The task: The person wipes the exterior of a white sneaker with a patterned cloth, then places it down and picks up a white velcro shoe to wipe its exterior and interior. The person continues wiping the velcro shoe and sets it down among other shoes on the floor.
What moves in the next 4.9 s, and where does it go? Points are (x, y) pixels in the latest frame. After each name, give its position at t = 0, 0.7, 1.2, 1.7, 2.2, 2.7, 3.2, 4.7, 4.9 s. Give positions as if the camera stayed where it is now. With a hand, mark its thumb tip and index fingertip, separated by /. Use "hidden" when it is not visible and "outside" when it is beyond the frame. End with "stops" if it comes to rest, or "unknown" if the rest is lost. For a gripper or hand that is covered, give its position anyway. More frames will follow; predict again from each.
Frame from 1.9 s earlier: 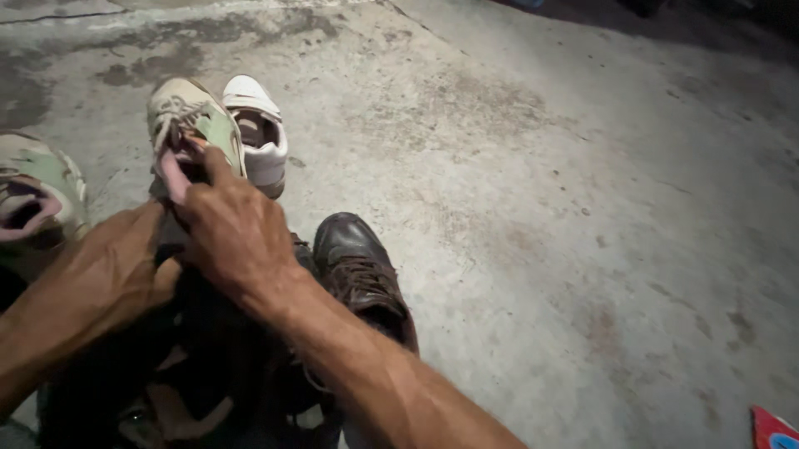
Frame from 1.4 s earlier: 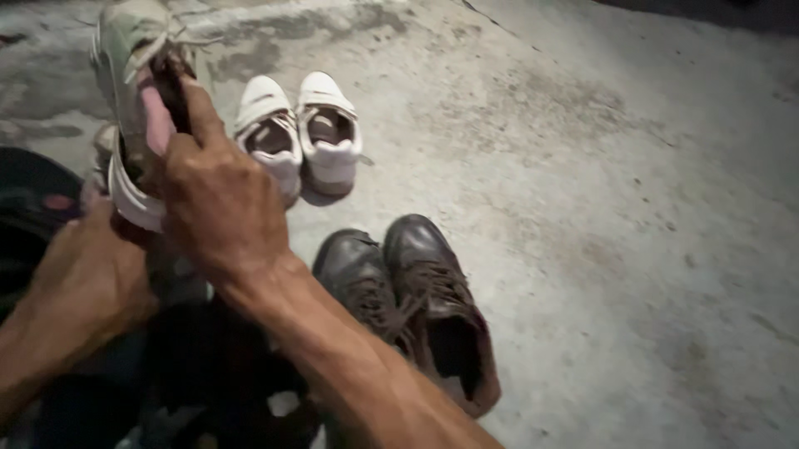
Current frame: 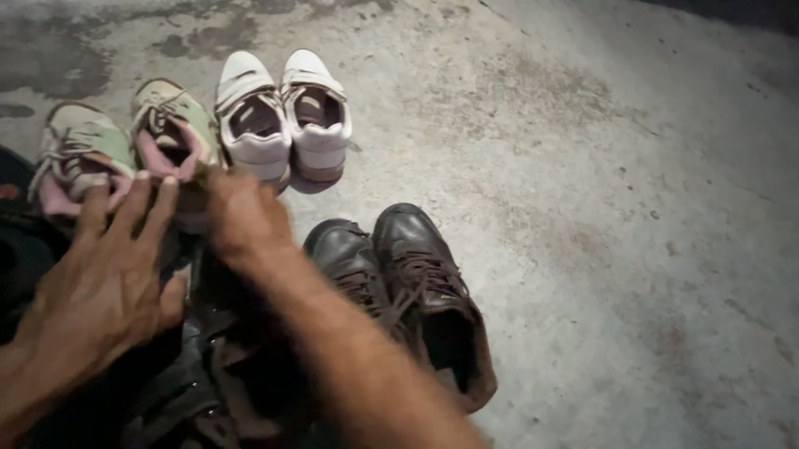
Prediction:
beige and green sneaker with pink lining: (175, 147) (199, 163) stops
white velcro shoe: (252, 118) (252, 118) (269, 129) outside hidden hidden hidden outside outside
left hand: (186, 280)/(172, 184) (166, 278)/(166, 185) (157, 295)/(164, 200) outside unknown
right hand: (220, 206)/(212, 182) (280, 172)/(272, 133) (286, 167)/(277, 136) (116, 379)/(89, 302) unknown

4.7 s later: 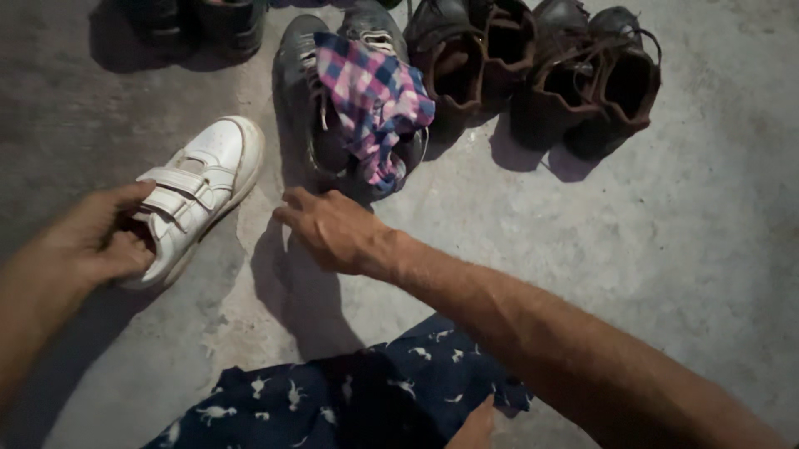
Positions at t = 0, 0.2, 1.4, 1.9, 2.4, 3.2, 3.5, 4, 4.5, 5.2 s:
white velcro shoe: (194, 200) (201, 205) (195, 201) (194, 198) (189, 198) (199, 199) (204, 211) (210, 162) (216, 107) (269, 144)
pink and blue plaid cloth: (372, 106) (372, 106) (372, 106) (372, 106) (372, 106) (299, 96) (33, 125) (18, 139) hidden hidden
left hand: (154, 191)/(164, 202) (151, 199)/(167, 207) (159, 206)/(170, 202) (150, 244)/(152, 209) (152, 249)/(158, 200) (177, 207)/(185, 200) (177, 180)/(173, 185) (132, 192)/(146, 174) (93, 168)/(141, 128) (92, 167)/(170, 150)
right hand: (308, 236)/(282, 216) (311, 228)/(280, 204) (290, 226)/(276, 208) (307, 203)/(273, 164) (335, 176)/(278, 123) (237, 138)/(235, 112) (144, 160)/(98, 103) (163, 216)/(156, 165) (144, 197)/(84, 129) (168, 176)/(142, 112)

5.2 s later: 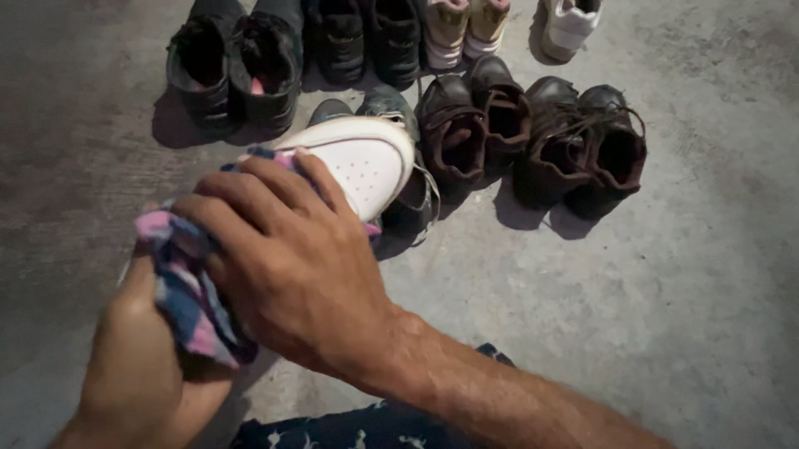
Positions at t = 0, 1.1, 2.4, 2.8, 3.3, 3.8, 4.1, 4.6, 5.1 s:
white velcro shoe: (300, 212) (225, 263) (252, 272) (267, 270) (253, 265) (266, 266) (239, 266) (239, 249) (261, 252)
pink and blue plaid cloth: hidden (232, 159) (221, 222) (201, 232) (142, 226) (135, 250) (188, 248) (216, 242) (248, 224)
left hand: (157, 237)/(218, 219) (135, 221)/(206, 215) (266, 228)/(298, 246) (253, 273)/(272, 275) (241, 271)/(269, 257) (253, 262)/(281, 253) (257, 256)/(295, 259) (263, 283)/(275, 304) (295, 316)/(289, 307)
right hand: (225, 249)/(212, 201) (264, 138)/(272, 138) (235, 143)/(233, 154) (228, 157)/(233, 156) (218, 154)/(242, 177) (188, 177)/(181, 157) (255, 185)/(246, 173) (258, 190)/(234, 170) (287, 194)/(267, 173)

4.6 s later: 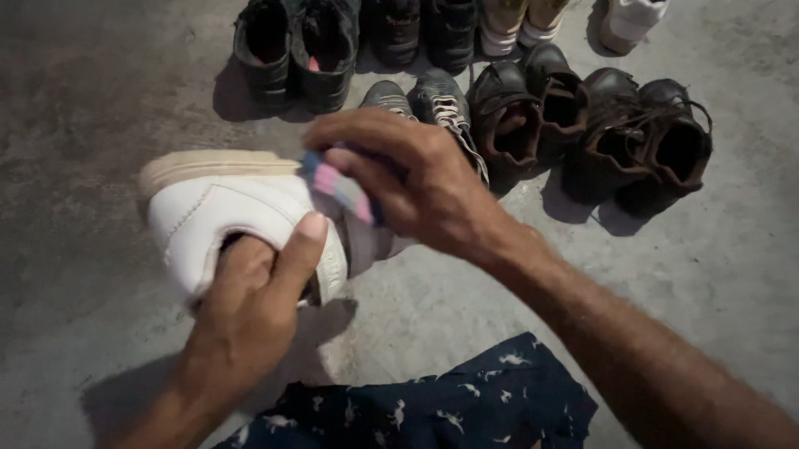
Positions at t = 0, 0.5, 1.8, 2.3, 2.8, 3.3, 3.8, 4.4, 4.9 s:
white velcro shoe: (287, 222) (307, 226) (325, 202) (292, 177) (339, 192) (319, 193) (299, 169) (274, 166) (312, 207)
pink and blue plaid cloth: (342, 187) (358, 189) (268, 180) (309, 150) (378, 105) (351, 53) (337, 49) (267, 104) (283, 68)
left hand: (309, 256)/(316, 278) (335, 292)/(329, 283) (338, 272)/(340, 258) (301, 185)/(307, 155) (297, 186)/(321, 182) (263, 174)/(301, 167) (227, 152)/(284, 158) (206, 171)/(256, 161) (247, 204)/(292, 197)
right hand: (321, 160)/(299, 139) (345, 169)/(327, 146) (283, 182)/(256, 150) (332, 160)/(308, 114) (351, 99)/(345, 47) (368, 89)/(376, 19) (353, 135)/(362, 58) (289, 153)/(299, 81) (295, 114)/(276, 39)

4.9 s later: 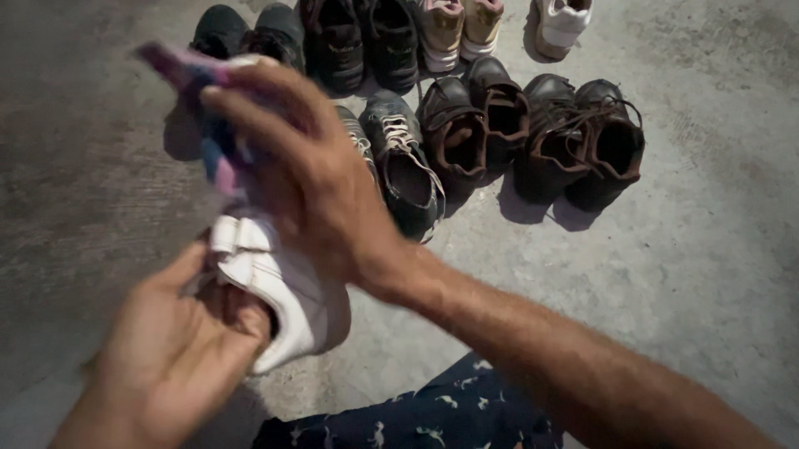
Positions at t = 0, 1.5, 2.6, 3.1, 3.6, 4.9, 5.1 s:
white velcro shoe: (268, 237) (405, 299) (468, 265) (457, 265) (462, 266) (448, 262) (445, 256)
pink and blue plaid cloth: (215, 112) (376, 247) (431, 243) (435, 230) (444, 231) (427, 218) (441, 208)
left hand: (202, 241)/(247, 229) (347, 231)/(406, 263) (422, 214)/(453, 248) (434, 224)/(449, 243) (425, 307)/(416, 289) (411, 190)/(441, 222) (397, 185)/(436, 235)
right hand: (233, 152)/(203, 87) (392, 246)/(381, 227) (437, 253)/(433, 219) (445, 247)/(436, 217) (459, 247)/(447, 220) (453, 242)/(446, 222) (460, 220)/(463, 202)

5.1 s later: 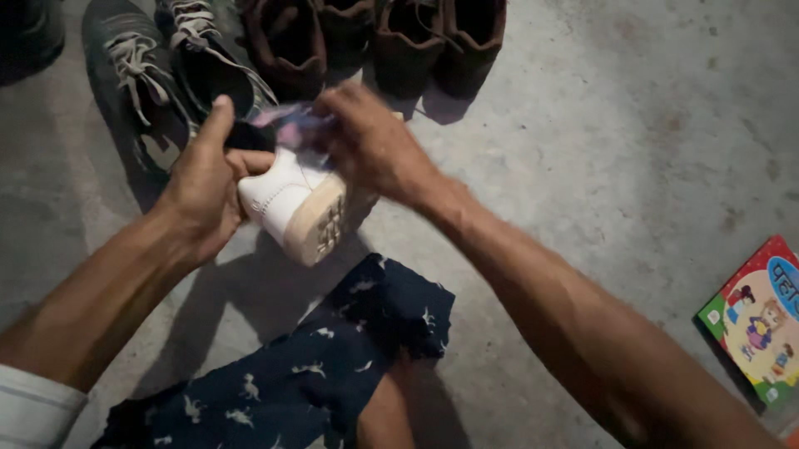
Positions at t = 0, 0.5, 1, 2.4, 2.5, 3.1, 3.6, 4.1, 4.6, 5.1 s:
white velcro shoe: (318, 187) (317, 192) (313, 186) (326, 129) (334, 144) (281, 131) (263, 120) (256, 102) (224, 101) (249, 112)
pink and blue plaid cloth: (297, 127) (325, 126) (306, 119) (310, 70) (313, 92) (242, 76) (210, 71) (231, 81) (248, 70) (296, 77)
left hand: (223, 105)/(304, 163) (223, 111)/(294, 169) (220, 104)/(294, 151) (297, 113)/(317, 111) (289, 110)/(316, 115) (245, 123)/(254, 112) (217, 113)/(243, 98) (194, 112)/(247, 120) (263, 114)/(285, 121) (306, 143)/(282, 147)
right hand: (327, 139)/(323, 114) (324, 122)/(304, 87) (323, 124)/(309, 86) (342, 51)/(337, 25) (319, 50)/(316, 37) (297, 97)/(255, 43) (254, 80)/(228, 29) (282, 111)/(251, 64) (303, 100)/(276, 60) (313, 95)/(307, 66)

